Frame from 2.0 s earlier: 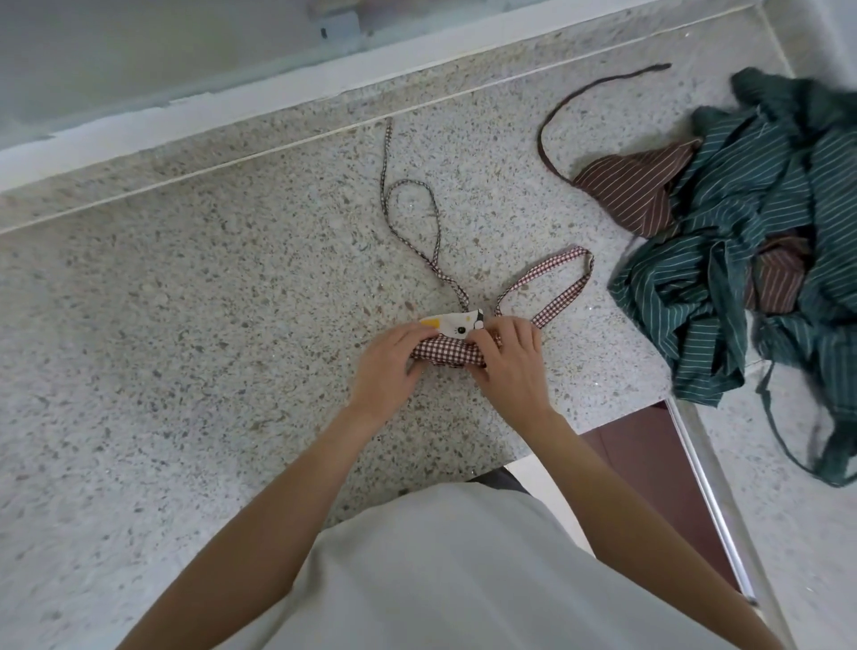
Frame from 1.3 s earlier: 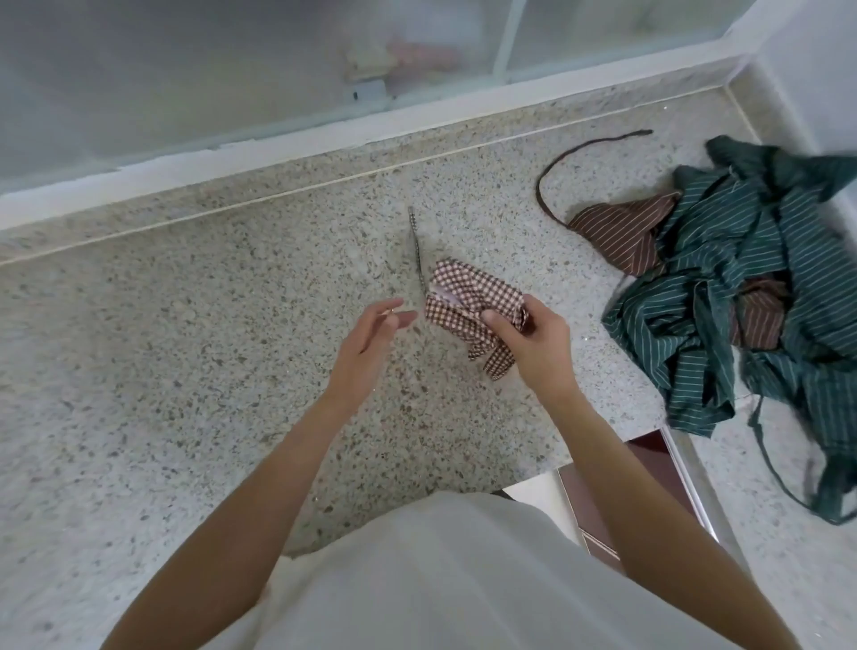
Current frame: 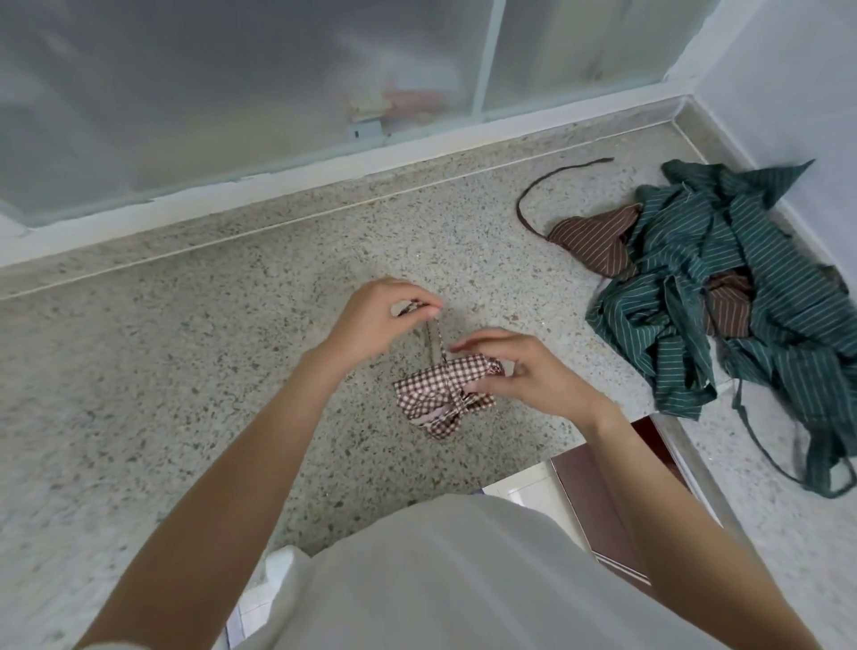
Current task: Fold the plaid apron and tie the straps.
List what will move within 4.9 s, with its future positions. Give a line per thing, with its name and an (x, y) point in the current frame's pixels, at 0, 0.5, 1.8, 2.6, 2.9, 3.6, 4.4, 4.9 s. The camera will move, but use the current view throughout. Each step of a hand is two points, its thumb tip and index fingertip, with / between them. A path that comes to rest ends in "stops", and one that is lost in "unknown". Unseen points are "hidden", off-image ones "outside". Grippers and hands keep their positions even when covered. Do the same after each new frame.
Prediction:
red and white plaid apron: (445, 391) (495, 278) (374, 289) (389, 301) (389, 296) (394, 318) (384, 322) (381, 325)
left hand: (440, 314)/(447, 303) (441, 332)/(455, 314) (355, 294)/(355, 290) (389, 327)/(387, 324) (401, 326)/(379, 333) (354, 294)/(352, 295) (361, 309)/(367, 306) (364, 316)/(364, 315)
right hand: (466, 381)/(450, 361) (512, 287)/(500, 283) (382, 292)/(382, 293) (384, 299)/(387, 293) (383, 305)/(369, 302) (378, 301)/(379, 303) (367, 309)/(370, 309) (377, 304)/(370, 302)

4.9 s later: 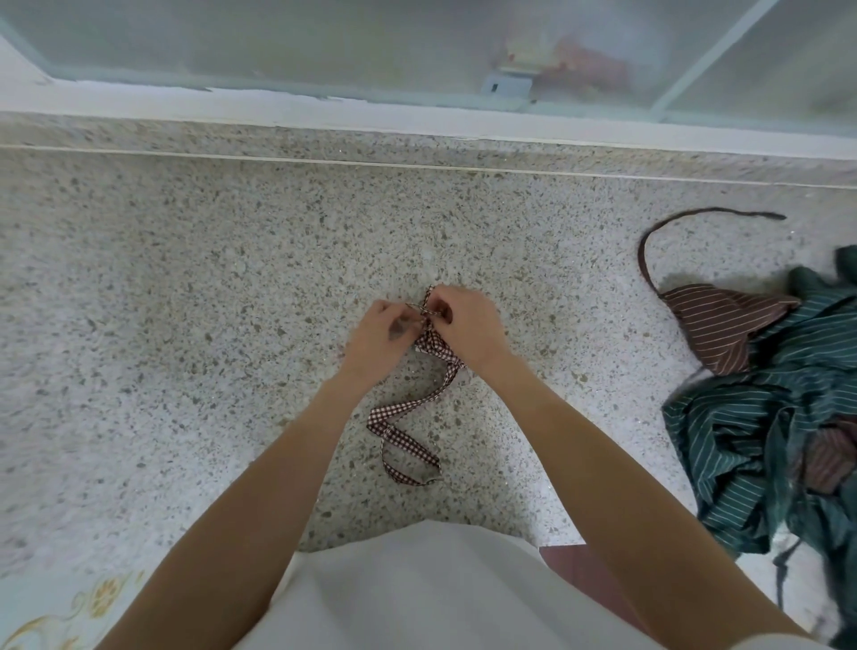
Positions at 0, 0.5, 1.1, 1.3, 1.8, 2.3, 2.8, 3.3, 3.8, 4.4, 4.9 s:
red and white plaid apron: (434, 339) (433, 342) (434, 332) (431, 325) (428, 309) (427, 308) (433, 324) (428, 314) stops
left hand: (418, 323)/(418, 318) (419, 326)/(424, 312) (409, 294)/(394, 302) (388, 296)/(376, 310) (381, 310)/(372, 322) (408, 277)/(410, 271) (417, 321)/(413, 310) (418, 317)/(409, 309) (389, 316)/(386, 308) (381, 318)/(382, 297) (412, 419)/(413, 390)
right hand: (438, 314)/(430, 309) (429, 326)/(432, 319) (428, 324)/(427, 322) (440, 321)/(436, 319) (444, 307)/(441, 305) (405, 320)/(405, 315) (413, 319)/(428, 301) (422, 323)/(425, 316) (446, 334)/(450, 334) (462, 335)/(462, 324) (407, 470)/(437, 429)

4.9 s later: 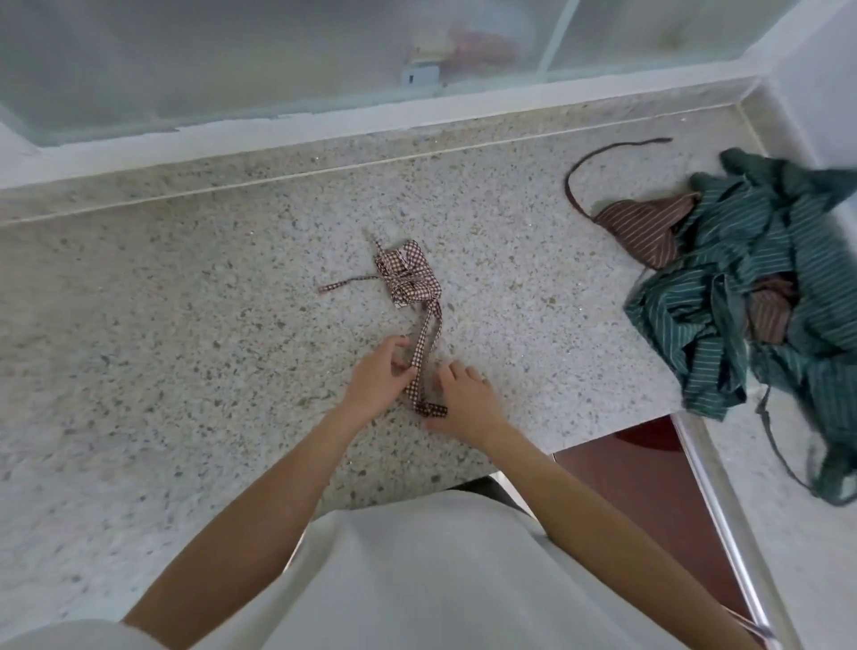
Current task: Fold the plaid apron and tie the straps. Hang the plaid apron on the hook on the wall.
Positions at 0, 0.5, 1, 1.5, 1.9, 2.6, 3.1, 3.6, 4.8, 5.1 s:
red and white plaid apron: (408, 273) (418, 305) (659, 458) outside outside outside outside outside outside outside
left hand: (417, 368)/(411, 344) (453, 378)/(450, 327) (813, 386)/(818, 388) outside outside unknown
right hand: (424, 414)/(441, 375) (530, 384)/(545, 369) outside outside unknown

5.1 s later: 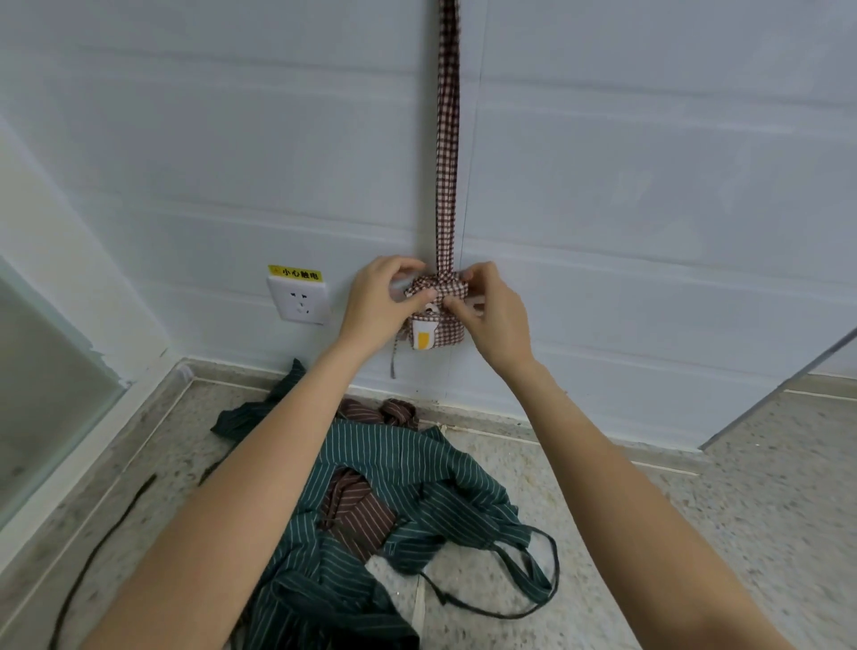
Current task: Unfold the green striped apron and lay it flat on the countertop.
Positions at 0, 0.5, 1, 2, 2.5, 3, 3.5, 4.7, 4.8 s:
green striped apron: (428, 482) (428, 482) (402, 426) hidden hidden hidden hidden hidden hidden
left hand: (433, 290)/(423, 268) (345, 467)/(333, 416) (359, 429)/(350, 408) outside unknown
right hand: (446, 296)/(466, 283) (412, 502)/(423, 426) (449, 455)/(447, 404) outside unknown

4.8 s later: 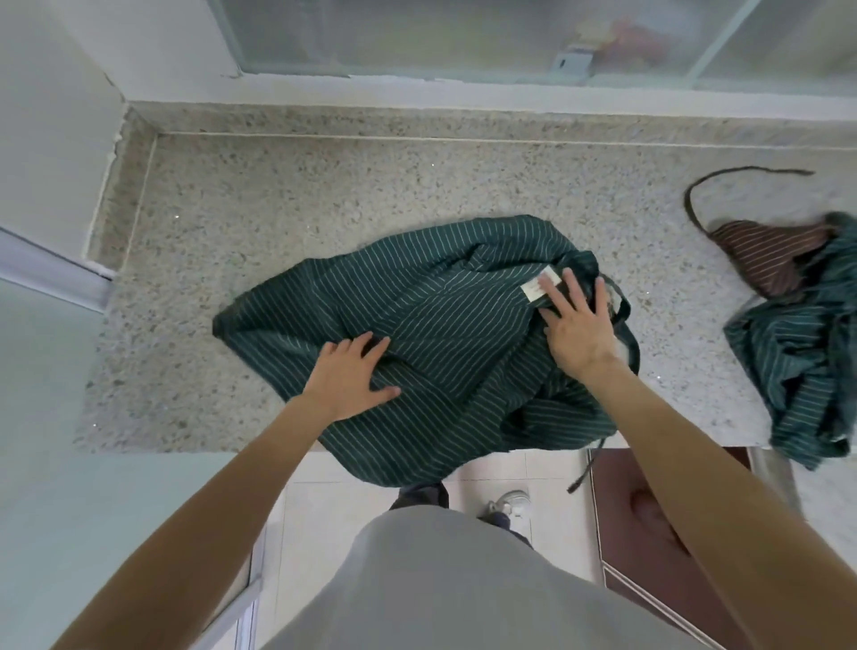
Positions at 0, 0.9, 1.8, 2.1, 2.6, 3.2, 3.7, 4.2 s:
green striped apron: (435, 342) (479, 363) (476, 356) (470, 336) (459, 327) (450, 293) (445, 303) (444, 305)
left hand: (401, 386)/(387, 332) (430, 450)/(419, 420) (461, 232)/(452, 224) (436, 153)/(431, 156) (370, 190)/(369, 167) (335, 154)/(329, 137) (417, 222)/(390, 181) (405, 214)/(388, 173)
right hand: (549, 329)/(543, 309) (539, 458)/(524, 400) (523, 228)/(541, 233) (547, 246)/(541, 230) (495, 220)/(503, 194) (514, 141)/(520, 131) (470, 238)/(485, 206) (518, 152)/(526, 127)

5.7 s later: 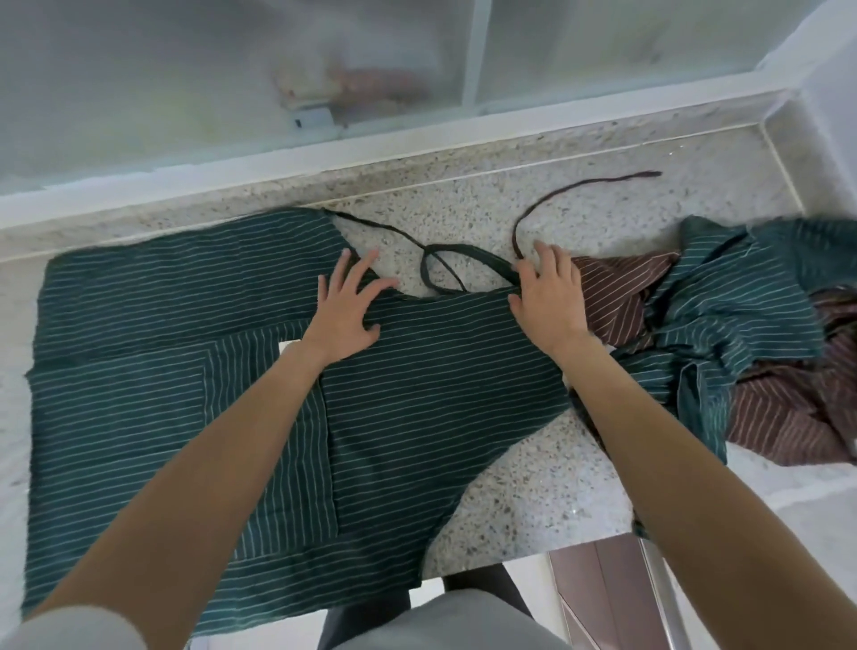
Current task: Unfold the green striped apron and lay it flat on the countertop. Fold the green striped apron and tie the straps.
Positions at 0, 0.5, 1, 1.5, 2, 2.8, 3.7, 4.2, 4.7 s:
green striped apron: (295, 415) (290, 410) (261, 425) (241, 433) (224, 457) (186, 616) (217, 415) (226, 403) (236, 399)
left hand: (380, 324)/(395, 281) (309, 482)/(299, 445) outside/(233, 569) (244, 596)/(222, 506) (198, 627)/(203, 602) outside outside (67, 328)/(71, 331) (86, 331)/(73, 328)
right hand: (514, 293)/(524, 265) (372, 525)/(363, 508) (351, 547)/(351, 491) (307, 623)/(292, 526) (300, 597)/(299, 575) outside (253, 258)/(281, 257) (297, 259)/(317, 253) (308, 254)/(323, 252)

